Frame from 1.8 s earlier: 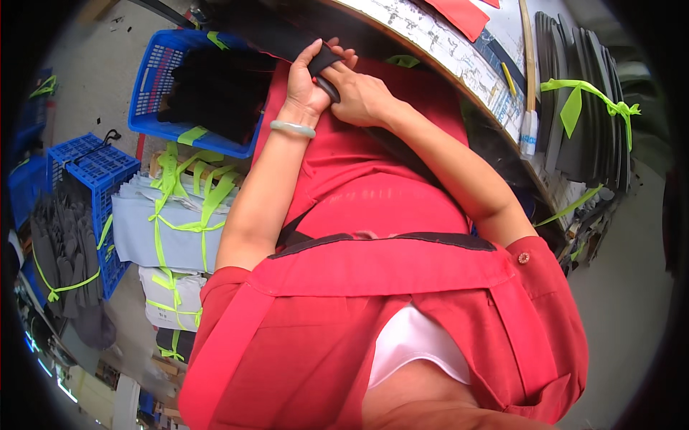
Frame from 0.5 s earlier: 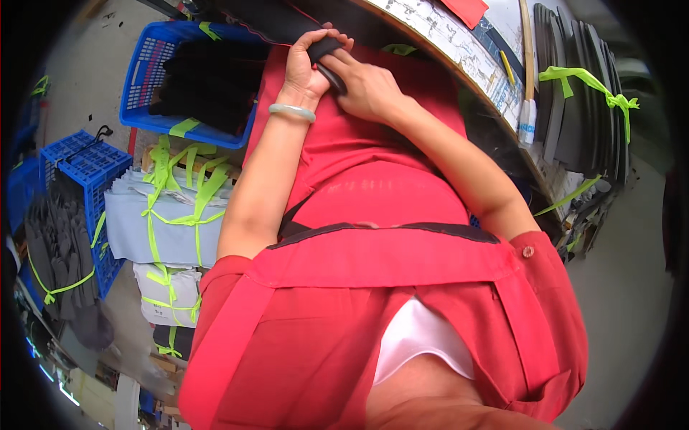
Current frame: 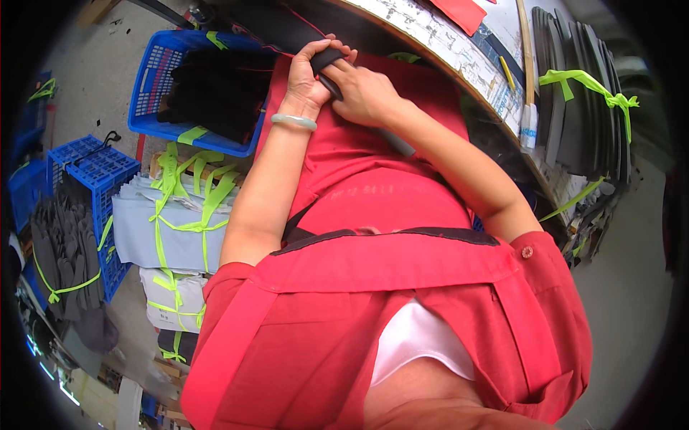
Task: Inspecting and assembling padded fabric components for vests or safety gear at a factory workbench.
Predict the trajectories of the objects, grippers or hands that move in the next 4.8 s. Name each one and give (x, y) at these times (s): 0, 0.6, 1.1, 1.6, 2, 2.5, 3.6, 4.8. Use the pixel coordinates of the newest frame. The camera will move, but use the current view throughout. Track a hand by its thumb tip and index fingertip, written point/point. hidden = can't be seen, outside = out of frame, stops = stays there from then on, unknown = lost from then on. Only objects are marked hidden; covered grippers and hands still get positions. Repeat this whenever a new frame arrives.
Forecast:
black mesh and red fabric strap sleeve: (282, 27) (285, 25) (288, 23) (295, 26) (301, 28) (306, 28) (312, 32) (304, 32)
left hand: (323, 39)/(327, 37) (326, 35)/(332, 38) (316, 33)/(335, 33) (328, 40)/(339, 37) (326, 34)/(334, 36) (330, 37)/(350, 42) (327, 34)/(340, 35) (322, 37)/(333, 39)
right hand: (343, 97)/(327, 72) (334, 84)/(324, 67) (350, 101)/(332, 72) (348, 97)/(329, 67) (341, 94)/(334, 74) (350, 101)/(331, 67) (344, 77)/(331, 66) (336, 72)/(325, 68)

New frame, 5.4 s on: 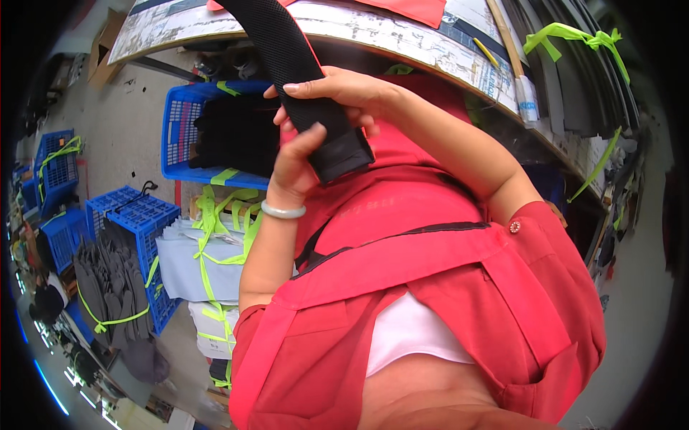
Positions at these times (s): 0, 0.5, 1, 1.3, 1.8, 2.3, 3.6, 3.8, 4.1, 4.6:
black mesh and red fabric strap sleeve: (291, 59) (349, 38) (283, 53) (246, 76) (243, 86) (228, 77) (272, 102) (289, 112) (311, 107) (340, 112)
left hand: (332, 116)/(354, 115) (364, 137)/(373, 167) (313, 78)/(322, 79) (281, 86)/(290, 84) (289, 94)/(296, 89) (282, 94)/(288, 88) (300, 97)/(288, 90) (303, 103)/(294, 96) (297, 100)/(296, 93) (311, 103)/(308, 90)
right hand: (286, 88)/(277, 103) (330, 22)/(318, 31) (315, 37)/(304, 29) (335, 105)/(334, 94) (329, 116)/(327, 119) (333, 81)/(333, 94) (310, 97)/(319, 97) (319, 97)/(327, 98) (332, 88)/(339, 93) (320, 83)/(328, 86)

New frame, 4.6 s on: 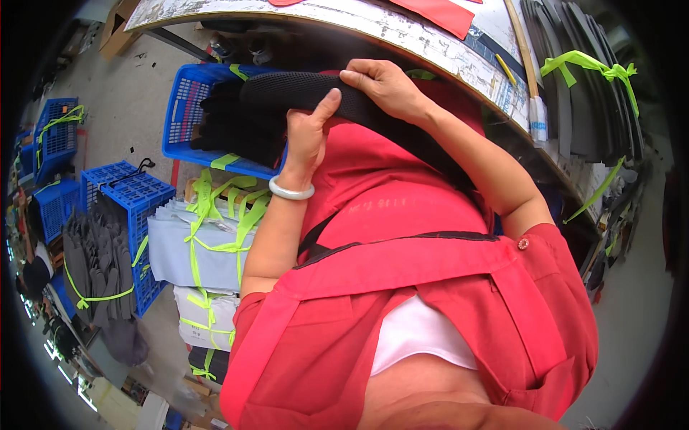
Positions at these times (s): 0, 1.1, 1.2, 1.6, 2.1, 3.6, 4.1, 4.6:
black mesh and red fabric strap sleeve: (361, 107) (256, 61) (246, 68) (242, 87) (231, 89) (270, 127) (311, 148) (331, 184)
left hand: (333, 94)/(331, 81) (306, 94)/(304, 83) (310, 93)/(305, 84) (310, 98)/(304, 92) (305, 92)/(302, 87) (212, 100)/(213, 95) (220, 97)/(212, 83) (374, 115)/(377, 123)
right hand: (345, 75)/(351, 80) (339, 78)/(346, 76) (328, 111)/(334, 117) (332, 103)/(337, 113) (338, 118)/(343, 111) (370, 140)/(379, 131) (391, 125)/(391, 107) (370, 62)/(358, 91)

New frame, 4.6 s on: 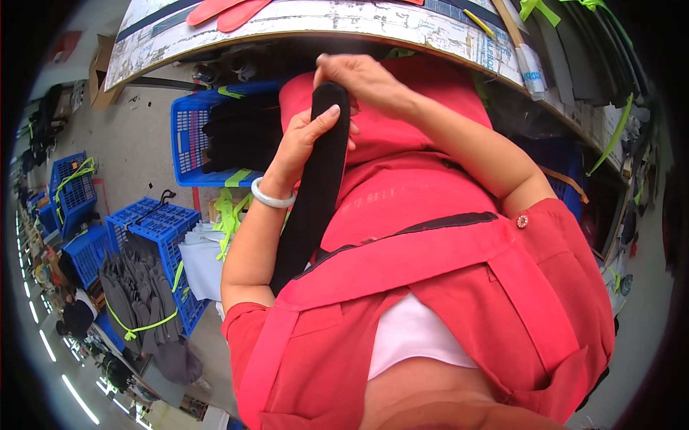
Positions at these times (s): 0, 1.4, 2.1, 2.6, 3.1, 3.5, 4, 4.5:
black mesh and red fabric strap sleeve: (318, 188) (249, 93) (251, 122) (248, 124) (261, 131) (256, 131) (304, 139) (313, 169)
needle with twisted white cord: hidden (317, 29) (289, 59) (290, 58) (293, 68) (292, 60) hidden hidden
left hand: (341, 111)/(350, 117) (266, 42)/(271, 33) (256, 68)/(272, 60) (255, 68)/(271, 61) (271, 75)/(281, 69) (256, 60)/(269, 48) (319, 107)/(328, 62) (355, 103)/(350, 95)
right hand: (321, 61)/(322, 92) (346, 40)/(331, 38) (308, 69)/(303, 65) (315, 72)/(309, 66) (308, 76)/(302, 73) (315, 67)/(306, 83) (438, 8)/(438, 1) (333, 63)/(336, 80)

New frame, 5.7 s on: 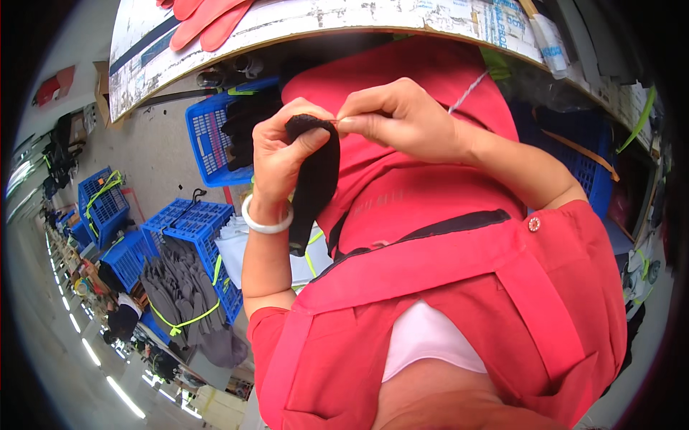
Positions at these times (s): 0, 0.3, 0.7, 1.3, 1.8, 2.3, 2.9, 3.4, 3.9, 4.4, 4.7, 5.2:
black mesh and red fabric strap sleeve: (314, 185) (317, 185) (324, 183) (327, 204) (332, 205) (330, 202) (326, 181) (239, 123) (230, 111) (236, 126) (242, 153) (252, 144)
needle with twisted white cord: (335, 121) (333, 104) (354, 92) (374, 139) (371, 146) (374, 135) hidden hidden hidden hidden hidden hidden
left hand: (330, 136)/(329, 124) (317, 117)/(325, 108) (342, 129)/(343, 115) (377, 162)/(378, 146) (380, 162)/(381, 151) (371, 155)/(372, 145) (354, 122)/(341, 79) (252, 131)/(266, 128) (291, 133)/(292, 125) (286, 130)/(288, 124) (222, 134)/(223, 130) (224, 130)/(238, 117)
right hand: (346, 130)/(345, 133) (348, 110)/(349, 121) (376, 98)/(368, 88) (389, 137)/(393, 132) (380, 150)/(386, 148) (384, 139)/(393, 138) (358, 73)/(361, 70) (310, 44)/(309, 52) (302, 144)/(313, 147) (314, 147)/(320, 145) (325, 159)/(332, 154) (320, 149)/(329, 140)

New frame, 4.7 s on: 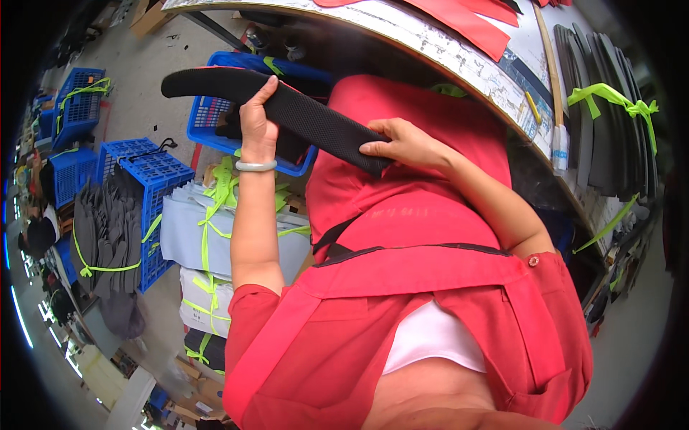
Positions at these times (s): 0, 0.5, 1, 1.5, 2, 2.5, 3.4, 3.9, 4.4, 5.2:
black mesh and red fabric strap sleeve: (285, 105) (297, 104) (281, 86) (295, 93) (303, 112) (307, 120) (306, 96) (296, 82) (298, 78) (275, 102)
left hand: (275, 78)/(277, 76) (277, 76)/(293, 75) (314, 84)/(333, 82) (291, 83)/(306, 78) (206, 105)/(215, 101) (202, 102)/(214, 101) (355, 117)/(358, 110) (360, 124)/(362, 116) (353, 127)/(352, 114) (319, 123)/(315, 117)
right hand: (363, 152)/(365, 152) (362, 141)/(367, 139) (361, 107)/(359, 105) (380, 106)/(376, 107) (379, 120)/(373, 110) (387, 133)/(379, 129) (382, 124)/(380, 128) (362, 113)/(370, 104) (357, 115)/(363, 123) (343, 108)/(345, 116)

